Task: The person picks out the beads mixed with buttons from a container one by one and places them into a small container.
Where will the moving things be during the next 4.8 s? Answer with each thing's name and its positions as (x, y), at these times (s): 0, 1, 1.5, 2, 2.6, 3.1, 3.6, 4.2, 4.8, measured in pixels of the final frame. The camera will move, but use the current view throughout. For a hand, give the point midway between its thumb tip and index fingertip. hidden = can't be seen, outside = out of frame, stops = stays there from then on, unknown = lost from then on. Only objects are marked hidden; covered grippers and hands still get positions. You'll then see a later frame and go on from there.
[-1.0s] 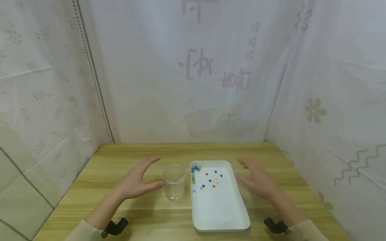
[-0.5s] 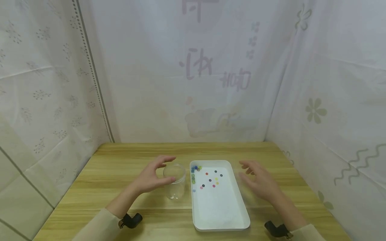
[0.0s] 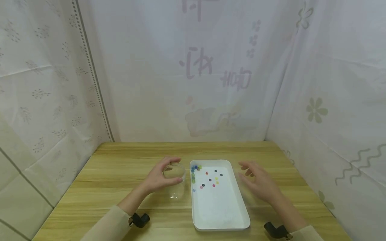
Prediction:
right hand: (246, 170) (244, 170) (239, 161) (228, 157) (214, 160) (206, 166) (203, 170) (201, 175) (200, 178)

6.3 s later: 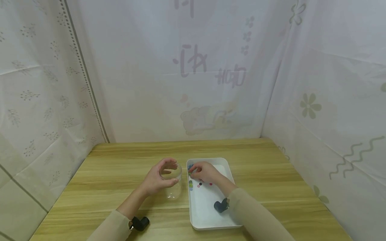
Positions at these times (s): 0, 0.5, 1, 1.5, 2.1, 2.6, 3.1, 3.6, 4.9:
olive green bead: (189, 173) (190, 171) (193, 164) (195, 160) (195, 158) (190, 157) (180, 158) (171, 160) hidden
right hand: (197, 175) (197, 173) (199, 168) (201, 163) (202, 162) (197, 159) (187, 160) (178, 163) (185, 159)

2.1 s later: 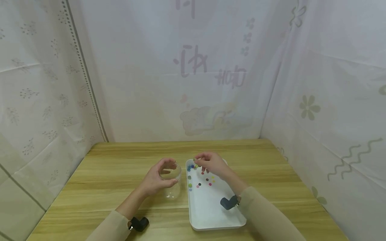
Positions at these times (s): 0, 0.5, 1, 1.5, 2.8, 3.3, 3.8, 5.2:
olive green bead: (195, 159) (190, 157) (180, 159) (172, 161) hidden hidden hidden hidden
right hand: (201, 162) (196, 159) (186, 160) (178, 163) (185, 159) (195, 158) (201, 161) (199, 170)

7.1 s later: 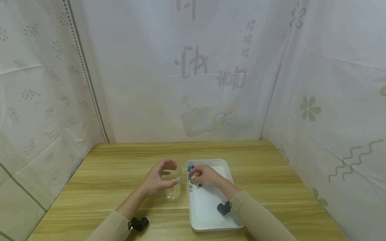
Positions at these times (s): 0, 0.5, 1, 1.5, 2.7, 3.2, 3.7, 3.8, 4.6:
gray bead: (189, 178) (190, 178) (189, 175) (191, 169) (193, 156) (185, 154) (174, 158) (173, 160) (169, 165)
right hand: (196, 180) (196, 180) (196, 177) (198, 171) (199, 158) (191, 156) (181, 160) (179, 162) (176, 166)

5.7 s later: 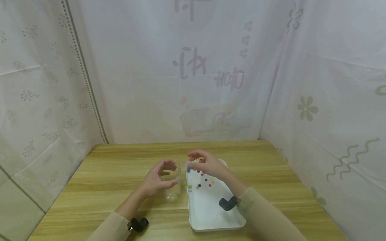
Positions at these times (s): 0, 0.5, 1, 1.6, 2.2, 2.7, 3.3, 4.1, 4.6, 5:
lime green bead: (189, 187) (189, 187) (189, 187) (189, 187) (189, 187) (189, 187) (189, 187) (190, 184) (190, 183) (191, 179)
right hand: (194, 161) (198, 166) (199, 171) (198, 175) (195, 183) (198, 186) (197, 187) (198, 187) (197, 185) (197, 181)

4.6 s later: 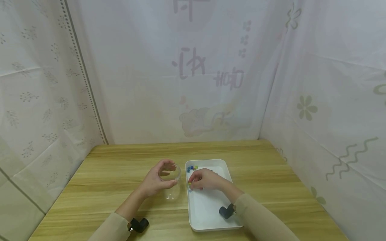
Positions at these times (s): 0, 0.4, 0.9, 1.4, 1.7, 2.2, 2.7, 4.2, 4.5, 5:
lime green bead: (189, 184) (190, 180) (192, 170) (192, 162) (190, 158) (180, 158) (172, 162) hidden hidden hidden
right hand: (197, 186) (197, 183) (199, 173) (198, 165) (196, 160) (187, 160) (179, 165) (180, 159) (187, 158) (198, 158)

